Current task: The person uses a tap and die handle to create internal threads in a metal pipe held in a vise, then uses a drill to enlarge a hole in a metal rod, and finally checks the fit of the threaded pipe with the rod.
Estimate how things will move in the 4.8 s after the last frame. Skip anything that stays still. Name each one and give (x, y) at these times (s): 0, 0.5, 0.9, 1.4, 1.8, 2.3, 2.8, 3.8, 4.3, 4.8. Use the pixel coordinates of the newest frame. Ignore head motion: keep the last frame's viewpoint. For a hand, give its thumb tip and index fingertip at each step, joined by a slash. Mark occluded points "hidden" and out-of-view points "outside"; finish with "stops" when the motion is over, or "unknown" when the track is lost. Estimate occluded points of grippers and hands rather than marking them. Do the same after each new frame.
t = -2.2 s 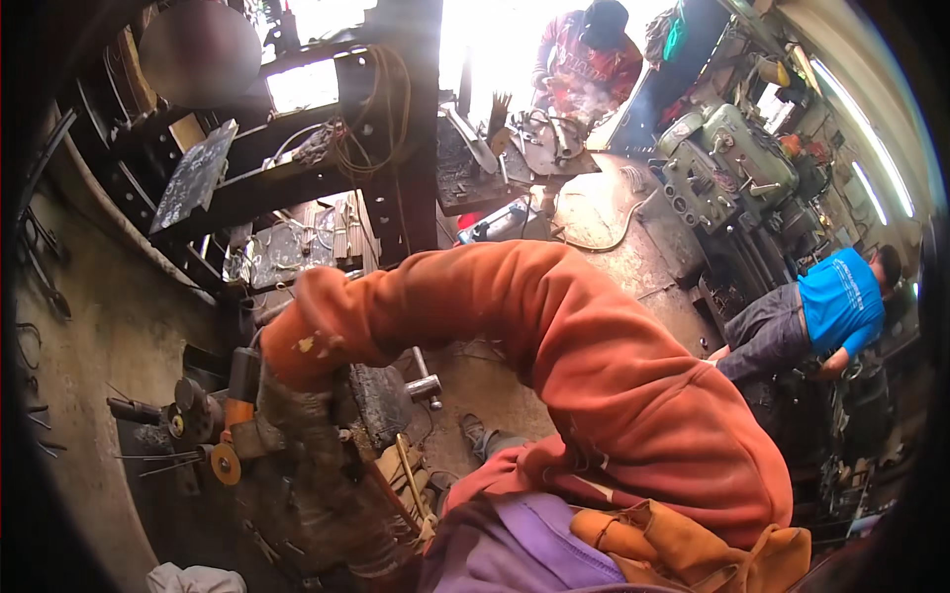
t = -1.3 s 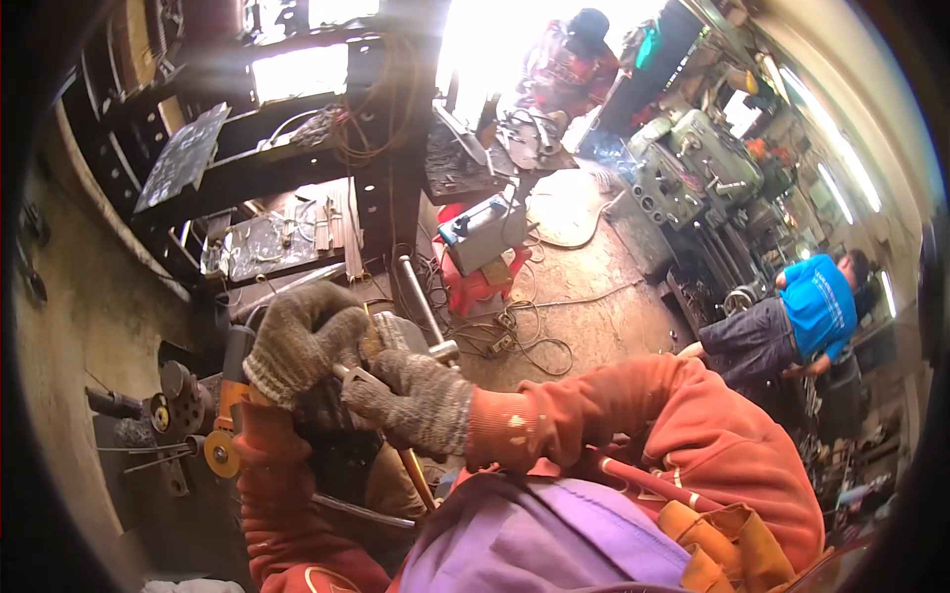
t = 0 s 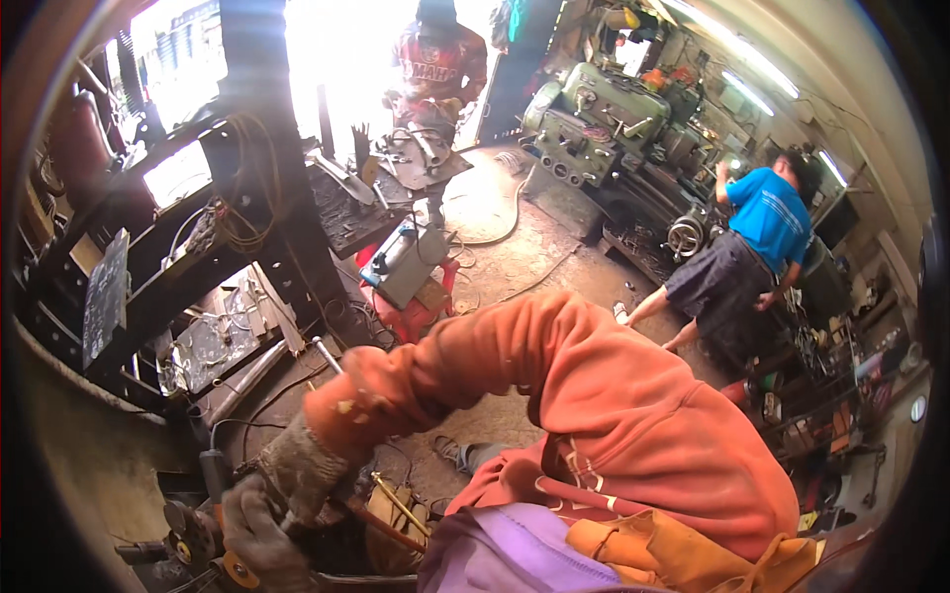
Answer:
silver two-handled tap wrench: hidden (311, 477) (309, 477) (304, 477) (296, 500) (312, 465) (313, 497) (303, 468) (314, 476) hidden
left hand: (247, 487)/(257, 477) (290, 501)/(248, 480) (354, 504)/(318, 489) (233, 435)/(229, 410) (376, 467)/(323, 459) (280, 515)/(242, 500) (229, 451)/(206, 432) (249, 487)/(230, 472) (256, 481)/(228, 463) (391, 477)/(310, 471)
right hand: (270, 392)/(278, 392) (286, 449)/(262, 435) (265, 491)/(242, 477) (356, 516)/(291, 472) (214, 492)/(183, 454) (278, 444)/(247, 431) (275, 542)/(193, 461) (210, 483)/(151, 434) (302, 459)/(251, 421) (211, 498)/(178, 465)

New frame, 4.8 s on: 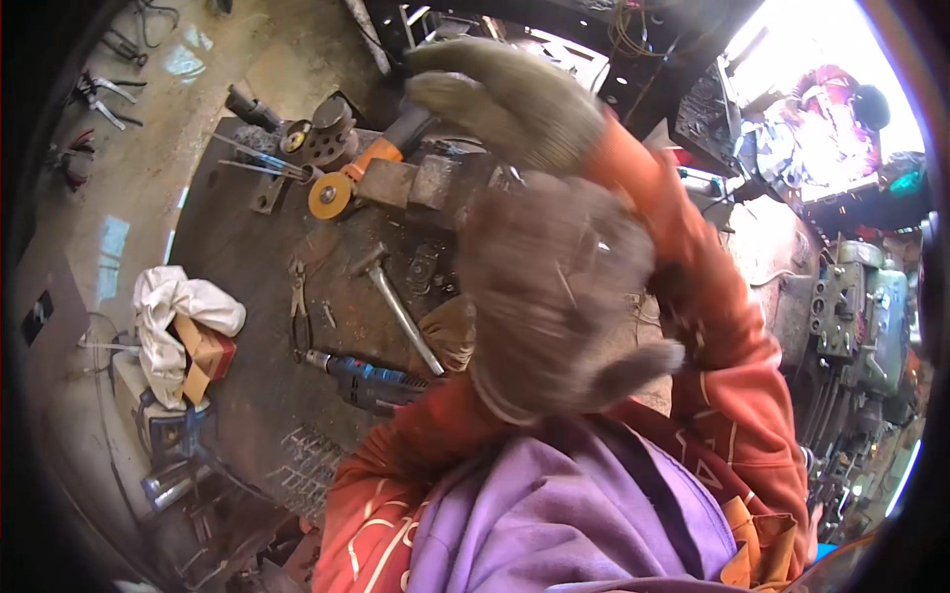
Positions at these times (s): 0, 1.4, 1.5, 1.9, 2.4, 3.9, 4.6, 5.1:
left hand: (642, 303)/(612, 211) (487, 227)/(468, 171) (478, 155)/(478, 114) (508, 155)/(480, 123) (546, 261)/(522, 217) (460, 133)/(463, 109) (635, 268)/(602, 268) (580, 264)/(558, 226)
right hand: (445, 114)/(442, 67) (510, 176)/(491, 133) (545, 227)/(532, 140) (461, 149)/(473, 45) (473, 208)/(412, 177) (553, 276)/(526, 171) (410, 219)/(385, 202) (455, 195)/(450, 174)

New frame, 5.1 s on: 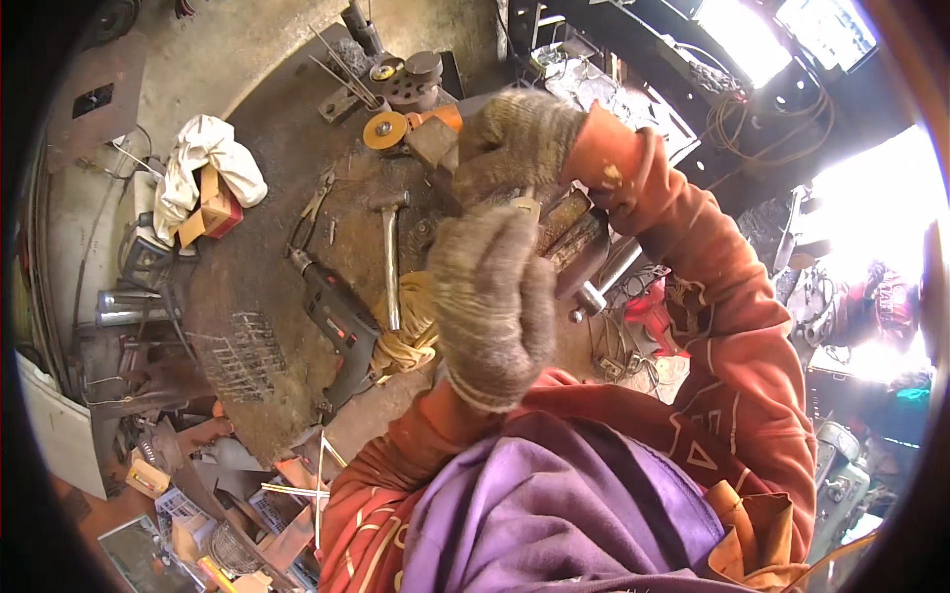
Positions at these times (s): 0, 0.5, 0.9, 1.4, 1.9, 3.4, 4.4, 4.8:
silver two-handled tap wrench: (524, 212) (527, 226) (532, 219) (540, 214) hidden (538, 214) (521, 232) (538, 210)
left hand: (540, 275)/(530, 228) (470, 156)/(494, 130) (561, 122)/(564, 92) (530, 263)/(522, 203) (584, 126)/(597, 111) (563, 272)/(555, 206) (517, 252)/(489, 188) (570, 119)/(575, 91)
right hand: (473, 176)/(482, 159) (536, 255)/(535, 247) (551, 242)/(534, 233) (477, 191)/(459, 156) (464, 271)/(501, 179) (472, 175)/(442, 137) (497, 189)/(467, 136) (381, 271)/(397, 143)

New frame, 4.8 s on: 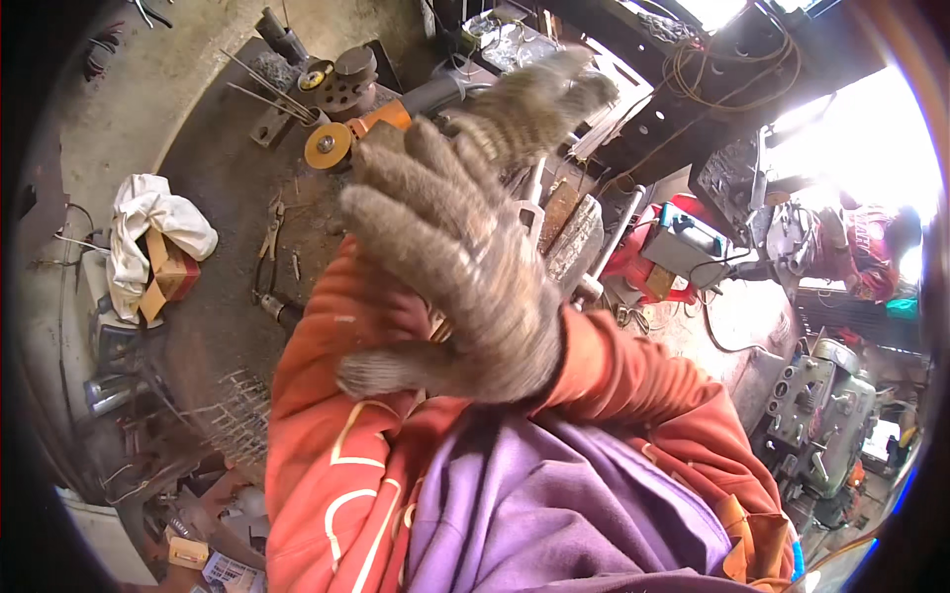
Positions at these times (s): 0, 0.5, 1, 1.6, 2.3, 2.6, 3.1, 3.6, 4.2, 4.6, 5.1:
silver two-handled tap wrench: (527, 222) (517, 232) (499, 242) (489, 231) (522, 236) (507, 246) (510, 245) (513, 243) (507, 223) (505, 214) (506, 233)
left hand: (537, 105)/(536, 71) (450, 202)/(423, 146) (446, 153)/(455, 97) (608, 115)/(598, 125) (422, 121)/(447, 99) (458, 92)/(435, 102) (450, 87)/(415, 93) (461, 111)/(437, 108) (433, 109)/(423, 108) (426, 132)/(413, 148) (577, 268)/(565, 252)
right hand: (371, 335)/(355, 191) (496, 204)/(455, 141) (448, 147)/(467, 49) (666, 136)/(651, 96) (542, 249)/(545, 144) (484, 382)/(444, 293) (454, 142)/(433, 108) (479, 434)/(430, 340) (353, 262)/(314, 216) (533, 173)/(516, 122) (503, 301)/(564, 187)

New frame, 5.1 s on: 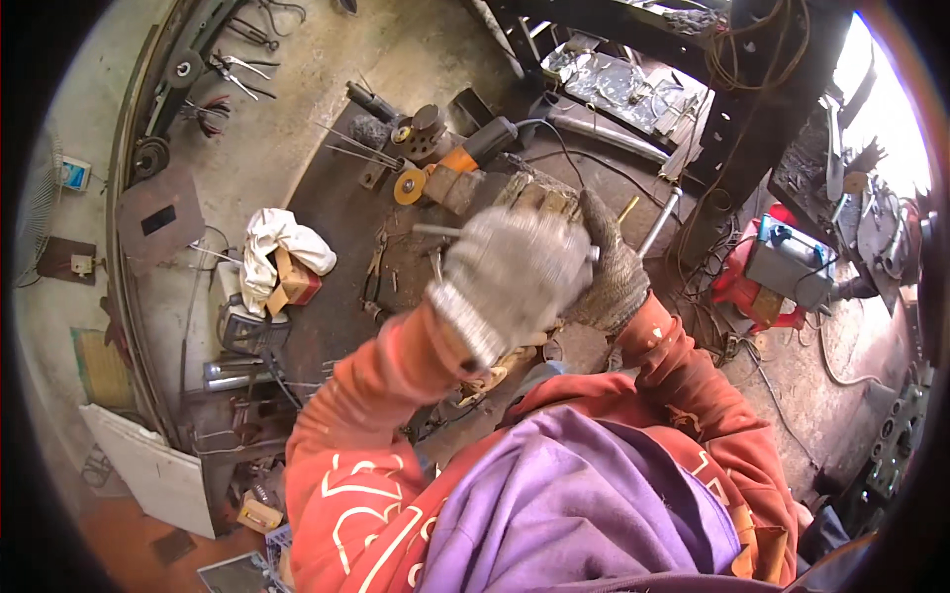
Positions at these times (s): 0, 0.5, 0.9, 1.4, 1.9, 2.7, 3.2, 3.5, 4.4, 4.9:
silver two-handled tap wrench: (505, 242) (469, 255) (471, 253) (474, 251) (470, 257) (479, 248) (483, 243) (487, 245) (474, 242) (486, 234)
left hand: (576, 268)/(565, 255) (446, 279)/(401, 302) (547, 231)/(558, 215) (458, 225)/(464, 215) (456, 319)/(439, 316) (493, 172)/(489, 174) (491, 196)/(501, 172) (549, 298)/(555, 279) (501, 339)/(494, 326) (481, 222)/(477, 216)

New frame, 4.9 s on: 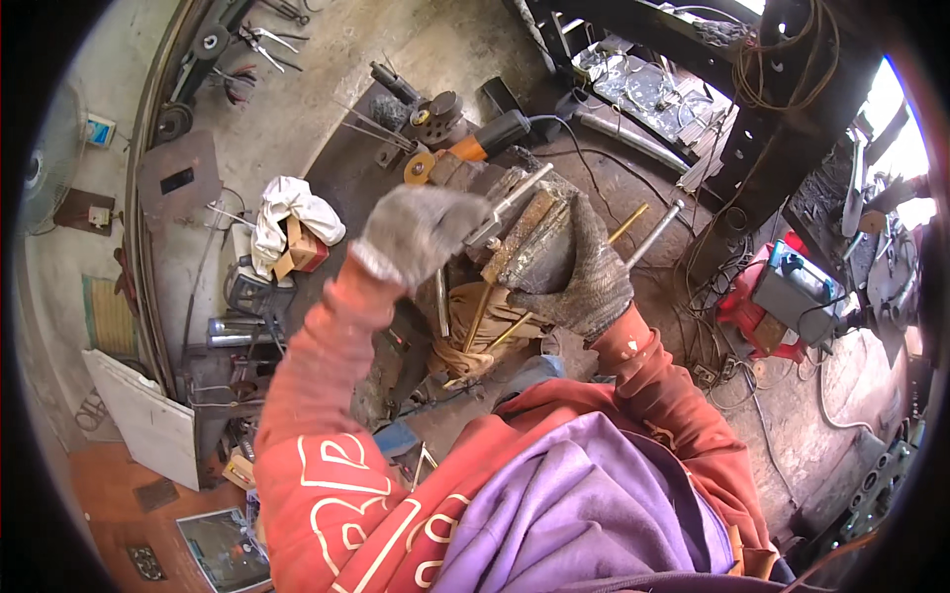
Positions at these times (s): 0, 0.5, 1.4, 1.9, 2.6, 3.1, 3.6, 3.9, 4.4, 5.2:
silver two-handled tap wrench: (482, 222) (483, 212) (493, 216) (493, 207) (533, 227) (497, 199) (481, 215) (499, 231) (485, 221) (489, 212)
left hand: (477, 210)/(477, 204) (517, 251)/(524, 216) (520, 237)/(531, 196) (445, 248)/(450, 237) (514, 236)/(534, 222) (480, 226)/(499, 213) (484, 235)/(494, 200) (478, 228)/(535, 213) (500, 197)/(534, 186) (483, 236)/(471, 198)
right hand: (522, 294)/(582, 189) (520, 297)/(583, 191) (494, 315)/(483, 258) (473, 271)/(478, 228) (438, 246)/(463, 235) (456, 257)/(469, 215) (473, 225)/(484, 192) (460, 252)/(465, 216) (479, 254)/(481, 211) (454, 268)/(458, 232)

